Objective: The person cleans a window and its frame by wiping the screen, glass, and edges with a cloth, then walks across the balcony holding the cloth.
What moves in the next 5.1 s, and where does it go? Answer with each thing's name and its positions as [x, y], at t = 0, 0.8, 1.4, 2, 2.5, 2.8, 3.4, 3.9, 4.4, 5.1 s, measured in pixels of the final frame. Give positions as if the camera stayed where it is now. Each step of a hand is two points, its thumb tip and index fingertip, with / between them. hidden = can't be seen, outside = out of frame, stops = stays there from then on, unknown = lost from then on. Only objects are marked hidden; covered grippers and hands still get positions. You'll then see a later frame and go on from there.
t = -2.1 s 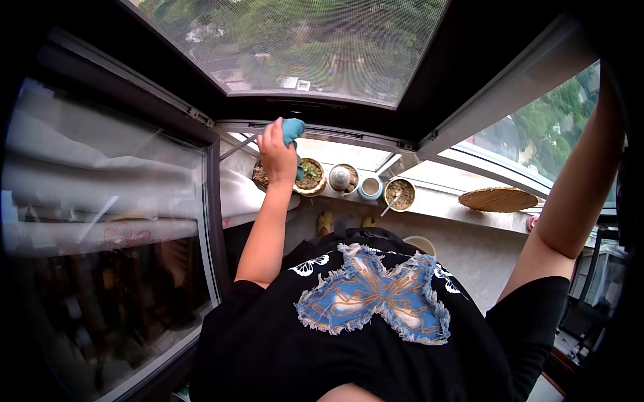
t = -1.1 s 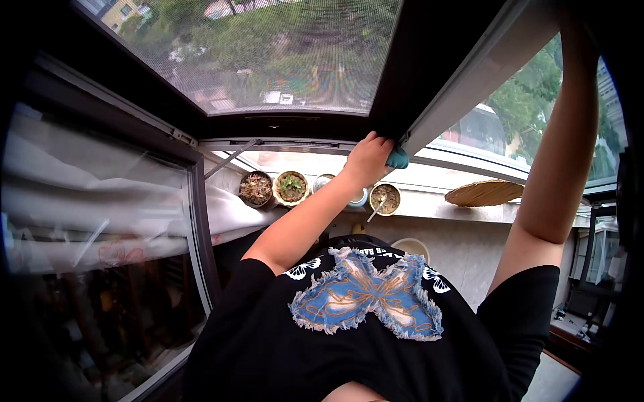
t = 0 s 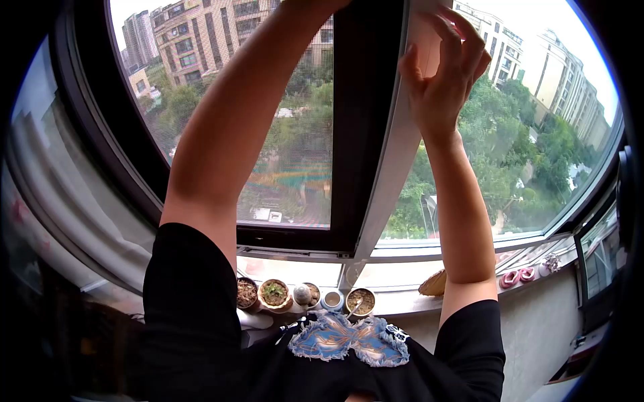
teal cleaning cloth: [314, 236] [317, 210] [323, 84] hidden hidden hidden hidden hidden hidden [136, 103]
left hand: outside [331, 226]/[351, 218] [341, 102]/[369, 91] unknown
right hand: [411, 42]/[425, 17] [440, 52]/[456, 33] [439, 47]/[449, 27] [438, 45]/[445, 28] [425, 29]/[422, 13] [426, 29]/[423, 14] [433, 30]/[426, 16] [432, 23]/[424, 12] [430, 23]/[423, 11] [422, 29]/[418, 15]

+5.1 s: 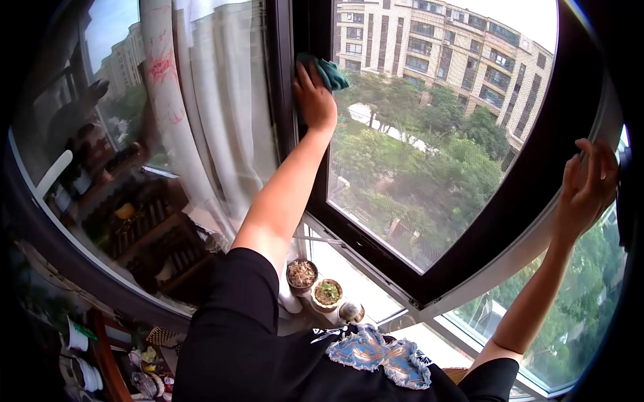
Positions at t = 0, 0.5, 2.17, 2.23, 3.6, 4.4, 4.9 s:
teal cleaning cloth: [324, 72] [333, 108] hidden [520, 26] hidden hidden hidden
left hand: [320, 82]/[310, 61] [339, 104]/[317, 87] unknown
right hand: [578, 155]/[579, 142] [583, 159]/[583, 146] [581, 164]/[581, 150] [581, 164]/[582, 150] [579, 158]/[581, 145] [581, 172]/[582, 155] [583, 170]/[583, 156]

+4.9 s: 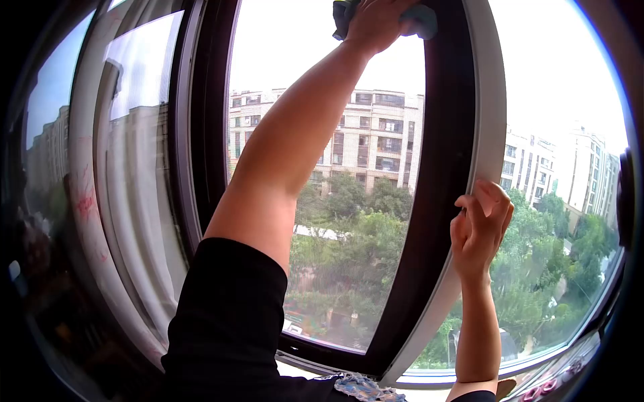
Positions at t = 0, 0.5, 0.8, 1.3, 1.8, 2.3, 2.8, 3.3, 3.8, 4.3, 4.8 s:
teal cleaning cloth: [394, 18] [252, 69] [245, 130] [256, 231] [256, 183] [333, 216] [275, 197] [336, 219] [350, 311] [356, 358] [348, 363]
left hand: [414, 12]/[416, 5] [279, 31]/[287, 30] [259, 94]/[256, 79] [263, 243]/[252, 227] [257, 169]/[248, 148] [347, 248]/[361, 236] [274, 185]/[271, 166] [362, 220]/[365, 199] [363, 329]/[379, 326] [360, 363]/[368, 354] [352, 364]/[360, 354]
right hand: [469, 215]/[465, 205] [466, 214]/[462, 204] [465, 210]/[460, 201] [463, 208]/[461, 200] [466, 211]/[461, 202] [463, 211]/[462, 201] [466, 217]/[465, 208] [467, 217]/[463, 207] [466, 215]/[463, 208] [470, 209]/[471, 202] [480, 208]/[482, 197]

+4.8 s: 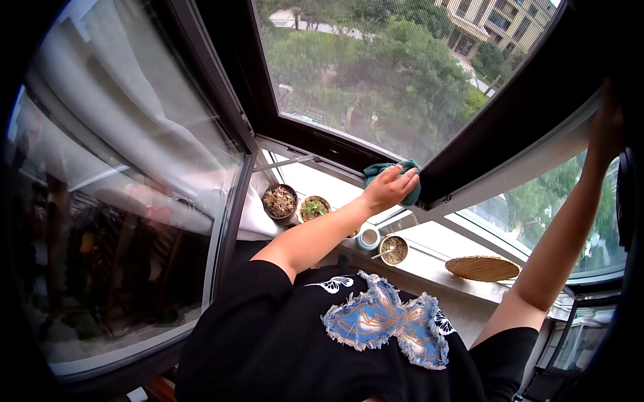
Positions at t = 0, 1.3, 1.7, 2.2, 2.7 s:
teal cleaning cloth: [399, 179] [305, 128] [289, 120] [356, 152] [417, 187]
left hand: [402, 182]/[415, 169] [298, 130]/[293, 114] [282, 119]/[278, 105] [355, 155]/[353, 137] [411, 192]/[423, 176]

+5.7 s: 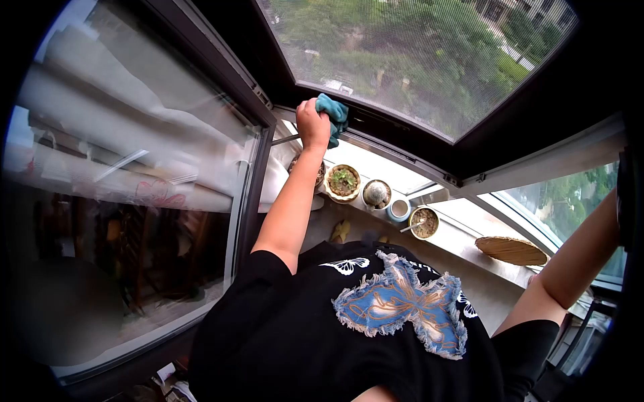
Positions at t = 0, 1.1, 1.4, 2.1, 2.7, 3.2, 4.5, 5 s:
teal cleaning cloth: hidden [347, 129] [384, 145] [370, 131] [360, 128] [390, 145] [434, 172] [380, 144]

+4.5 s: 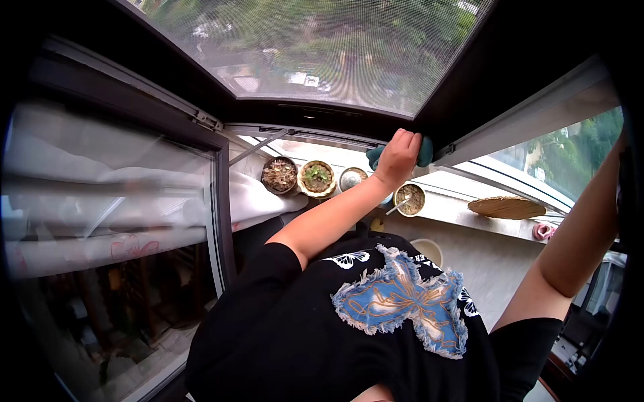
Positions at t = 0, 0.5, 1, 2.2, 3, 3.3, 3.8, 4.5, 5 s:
teal cleaning cloth: [411, 152] [347, 137] [280, 127] [327, 131] [417, 149] [413, 150] [388, 146] [368, 180] [390, 189]

